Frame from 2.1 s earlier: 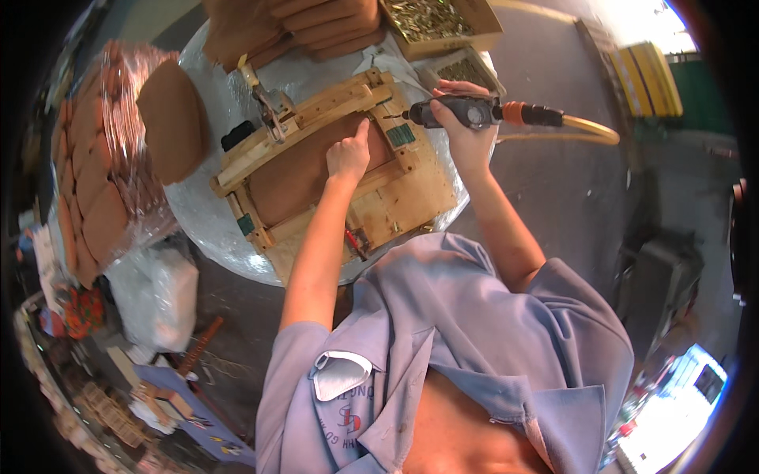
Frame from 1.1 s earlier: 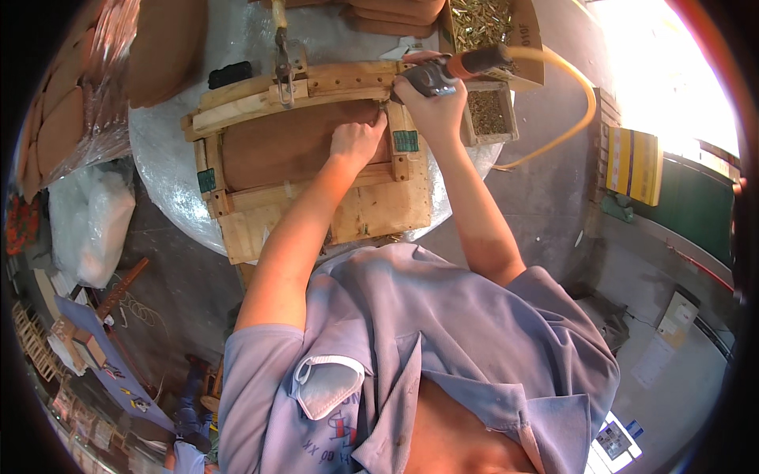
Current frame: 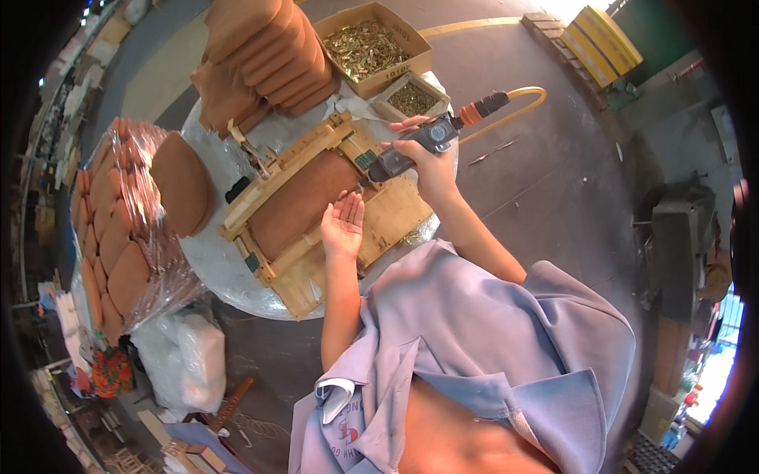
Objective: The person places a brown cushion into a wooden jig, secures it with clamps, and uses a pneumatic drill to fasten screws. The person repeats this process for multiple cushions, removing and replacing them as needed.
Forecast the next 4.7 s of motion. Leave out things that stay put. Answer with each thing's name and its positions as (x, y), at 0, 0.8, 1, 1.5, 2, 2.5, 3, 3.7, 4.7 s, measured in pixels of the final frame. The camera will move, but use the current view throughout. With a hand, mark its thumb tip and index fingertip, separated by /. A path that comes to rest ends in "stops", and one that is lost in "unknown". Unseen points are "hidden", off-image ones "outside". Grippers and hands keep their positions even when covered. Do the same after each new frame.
black and orange pneumatic screwdriver: (425, 142) (476, 186) (474, 188) (478, 188) (483, 186) (483, 190) (473, 187) (460, 158) (366, 113)
left hand: (330, 205)/(344, 193) (351, 215)/(357, 206) (352, 219)/(359, 209) (359, 226)/(366, 214) (359, 226)/(364, 219) (362, 226)/(365, 218) (359, 236)/(365, 231) (361, 222)/(373, 222) (345, 166)/(343, 163)
right hand: (397, 143)/(403, 124) (454, 183)/(463, 163) (452, 186)/(462, 166) (454, 186)/(462, 166) (461, 185)/(469, 167) (463, 187)/(469, 169) (451, 187)/(458, 169) (441, 156)/(445, 140) (345, 122)/(348, 106)

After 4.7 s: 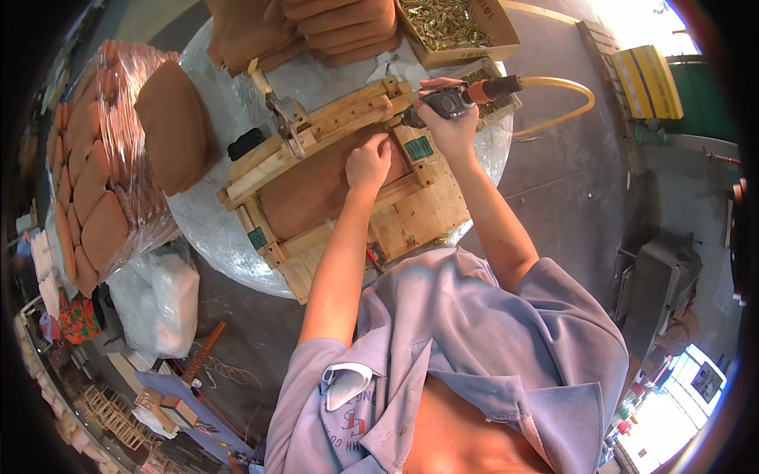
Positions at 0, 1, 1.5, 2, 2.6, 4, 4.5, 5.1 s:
black and orange pneumatic screwdriver: (448, 103) (422, 90) (486, 171) (518, 242) (530, 254) (522, 243) (529, 239) (511, 230)
left hand: (388, 143)/(384, 136) (389, 146)/(381, 137) (313, 189)/(345, 175) (344, 198)/(372, 185) (375, 226)/(382, 219) (375, 223)/(376, 217) (349, 219)/(351, 218) (393, 201)/(386, 196)
right hand: (418, 104)/(428, 85) (393, 105)/(399, 86) (454, 167)/(470, 144) (494, 238)/(514, 214) (510, 248)/(525, 229) (512, 237)/(525, 218) (518, 229)/(532, 214) (492, 222)/(504, 207)

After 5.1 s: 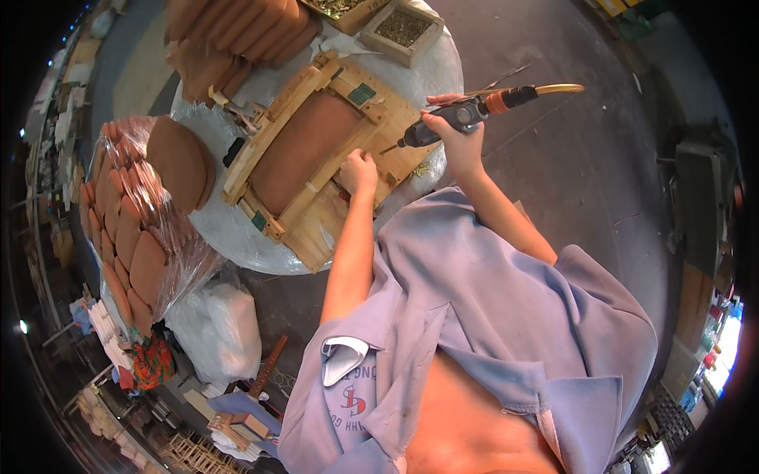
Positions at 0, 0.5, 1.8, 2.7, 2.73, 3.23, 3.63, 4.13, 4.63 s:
black and orange pneumatic screwdriver: (455, 117) (454, 111) (455, 111) (448, 127) (446, 127) (417, 88) (283, 129) (221, 157) (222, 160)
left hand: (367, 153)/(362, 152) (363, 159)/(363, 161) (342, 177)/(345, 172) (362, 176)/(367, 180) (360, 176)/(367, 182) (310, 190)/(311, 193) (263, 196)/(256, 193) (276, 195)/(268, 188) (277, 195)/(268, 187)
right hand: (428, 117)/(436, 99) (430, 112)/(437, 97) (430, 112)/(435, 99) (442, 113)/(445, 105) (442, 114)/(445, 106) (390, 90)/(396, 59) (266, 148)/(258, 116) (218, 176)/(207, 160) (219, 178)/(209, 165)

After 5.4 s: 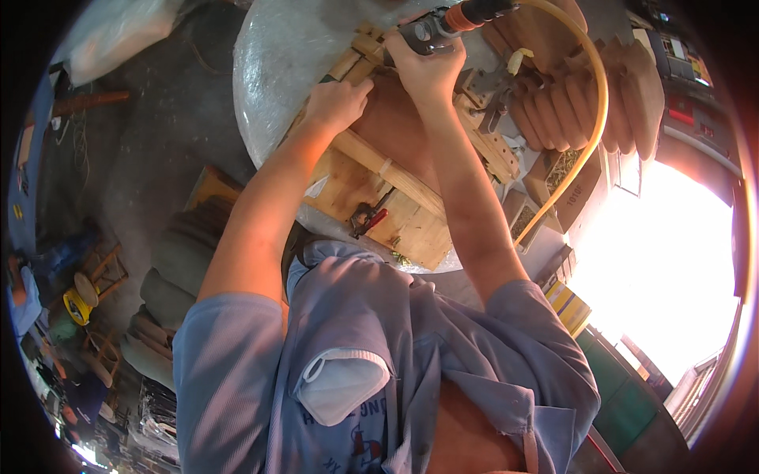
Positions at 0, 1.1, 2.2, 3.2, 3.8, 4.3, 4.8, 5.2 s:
black and orange pneumatic screwdriver: (427, 32) (446, 179) (457, 225) (502, 225) (501, 231) (498, 106) (457, 54) (450, 50)
left hand: (360, 97)/(368, 85) (288, 55)/(336, 71) (345, 106)/(350, 107) (332, 125)/(337, 125) (322, 137)/(334, 138) (368, 92)/(351, 56) stops
right hand: (394, 35)/(408, 24) (440, 154)/(484, 143) (458, 189)/(500, 183) (465, 185)/(490, 181) (459, 186)/(477, 181) (462, 97)/(488, 98) (433, 67)/(459, 62) (420, 61)/(446, 56)

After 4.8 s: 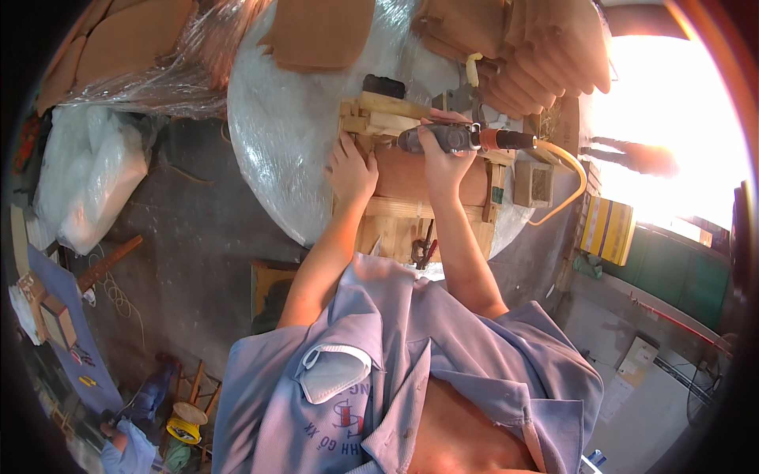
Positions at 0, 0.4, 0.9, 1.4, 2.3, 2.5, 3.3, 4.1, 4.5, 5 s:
black and orange pneumatic screwdriver: (448, 137) (442, 136) (430, 124) (518, 199) (501, 207) (502, 188) stops
yellow-handled toggle clamp: (474, 89) (474, 89) (474, 89) (474, 89) (474, 89) (474, 89) (474, 89) (470, 103) (488, 99) (483, 93)
left hand: (370, 156)/(340, 132) (371, 155)/(341, 130) (370, 152)/(339, 129) (365, 150)/(335, 128) (344, 151)/(317, 133) (344, 151)/(317, 133) (347, 157)/(322, 141) (354, 156)/(327, 140) (357, 153)/(329, 137) (361, 151)/(331, 130)
right hand: (423, 129)/(439, 114) (412, 130)/(428, 115) (400, 124)/(415, 110) (530, 191)/(534, 183) (515, 221)/(502, 205) (518, 202)/(503, 187) (521, 181)/(516, 177) (457, 27)/(452, 34) (515, 90)/(488, 76) (427, 219)/(418, 223)

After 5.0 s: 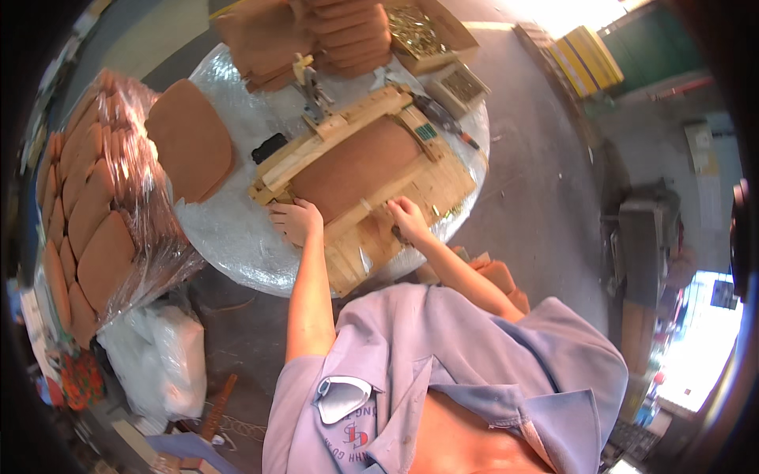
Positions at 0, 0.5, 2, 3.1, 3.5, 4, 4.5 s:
brown cushion: (356, 167) (356, 167) (357, 166) (373, 147) (376, 188) (405, 123) (230, 22)
red-handled toggle clamp: (400, 231) (416, 242) (439, 251) stops
left hand: (299, 202)/(267, 208) (360, 222)/(349, 204) (351, 227)/(343, 211) (323, 200)/(320, 165) (327, 211)/(331, 184) (334, 256)/(322, 213) (225, 138)/(230, 114)
right hand: (389, 203)/(389, 212) (433, 243)/(431, 248) (370, 164)/(377, 182) (392, 206)/(389, 207) (389, 218)/(396, 215) (453, 158)/(456, 138) (372, 138)/(368, 113)

